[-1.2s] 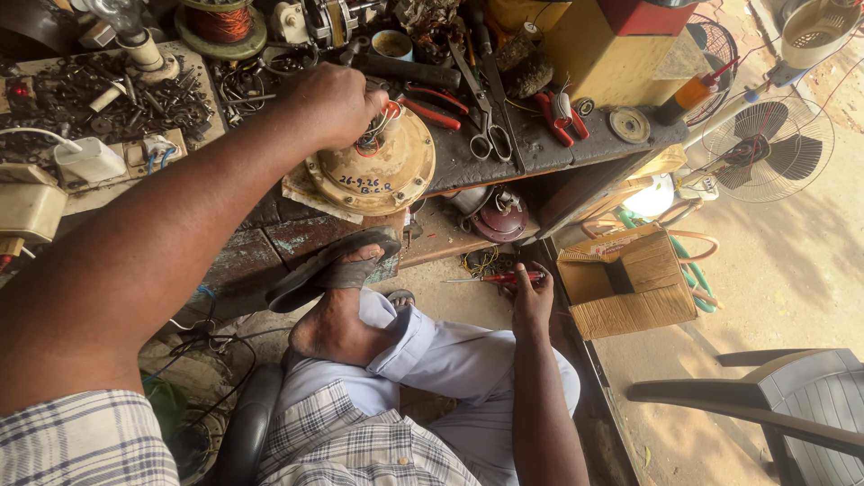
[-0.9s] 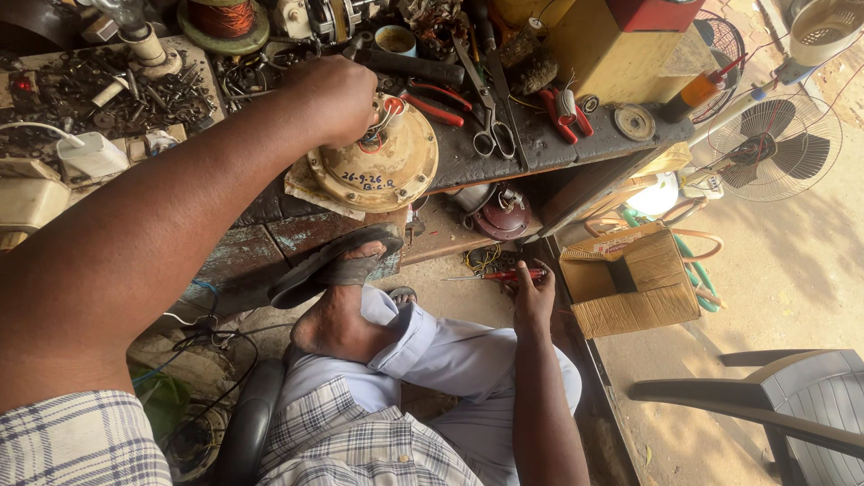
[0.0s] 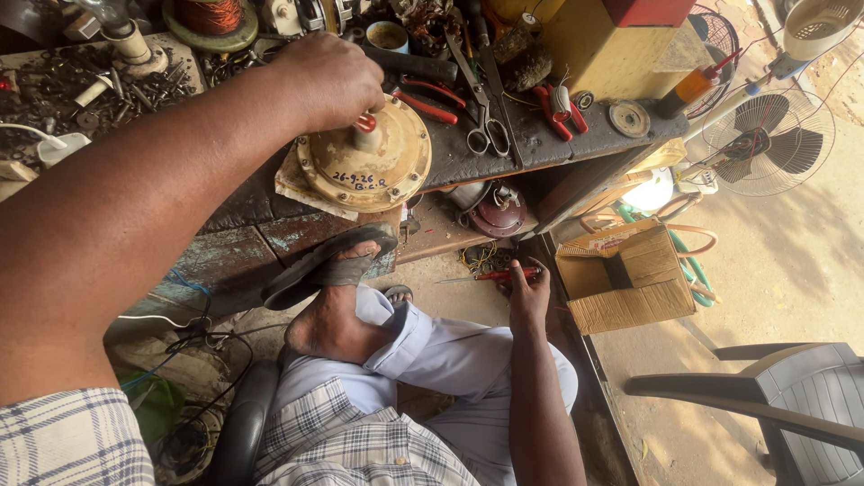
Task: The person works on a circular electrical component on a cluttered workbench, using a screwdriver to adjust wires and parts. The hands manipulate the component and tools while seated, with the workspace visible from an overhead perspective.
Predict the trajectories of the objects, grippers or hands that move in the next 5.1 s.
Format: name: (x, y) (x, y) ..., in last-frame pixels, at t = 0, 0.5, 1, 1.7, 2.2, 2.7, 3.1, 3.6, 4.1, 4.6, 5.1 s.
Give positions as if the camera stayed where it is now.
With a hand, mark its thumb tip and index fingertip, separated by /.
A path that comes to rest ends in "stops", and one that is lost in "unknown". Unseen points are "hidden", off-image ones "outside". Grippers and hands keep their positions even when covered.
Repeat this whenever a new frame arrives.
round cream ceiling fan motor: (366, 154) (365, 154) (367, 154) (365, 154) (367, 154) (367, 152) (365, 152) (364, 154) (365, 152) (343, 146) (337, 148)
red-handled screwdriver: (498, 274) (496, 276) (495, 276) (496, 277) (496, 276) (496, 276) (495, 277) (494, 276) (494, 271) (508, 241) (446, 147)
left hand: (358, 111)/(372, 111) (369, 99)/(369, 82) (376, 107)/(343, 104) (359, 101)/(354, 91) (369, 110)/(341, 102) (355, 99)/(343, 101) (352, 110)/(360, 95) (342, 74)/(351, 68) (355, 152)/(331, 105) (359, 172)/(327, 116) (357, 166)/(324, 118)
right hand: (514, 263)/(526, 258) (514, 263)/(526, 258) (514, 263)/(525, 259) (512, 264)/(524, 258) (513, 263)/(523, 258) (513, 264)/(525, 258) (514, 264)/(525, 259) (512, 264)/(524, 259) (508, 266)/(524, 256) (526, 236)/(559, 216) (458, 143)/(485, 88)

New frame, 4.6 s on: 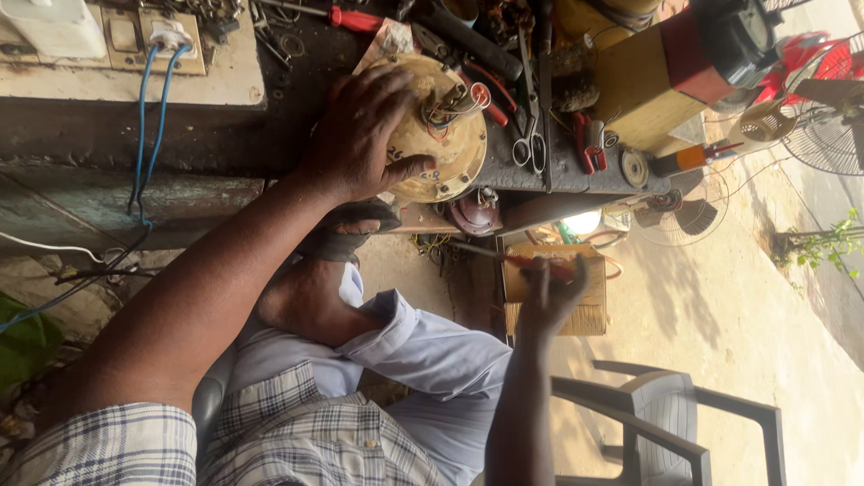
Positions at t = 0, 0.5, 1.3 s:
red-handled screwdriver: (524, 262) (554, 180) (552, 175)
right hand: (544, 263)/(579, 252) (563, 178)/(638, 148) (556, 174)/(631, 141)

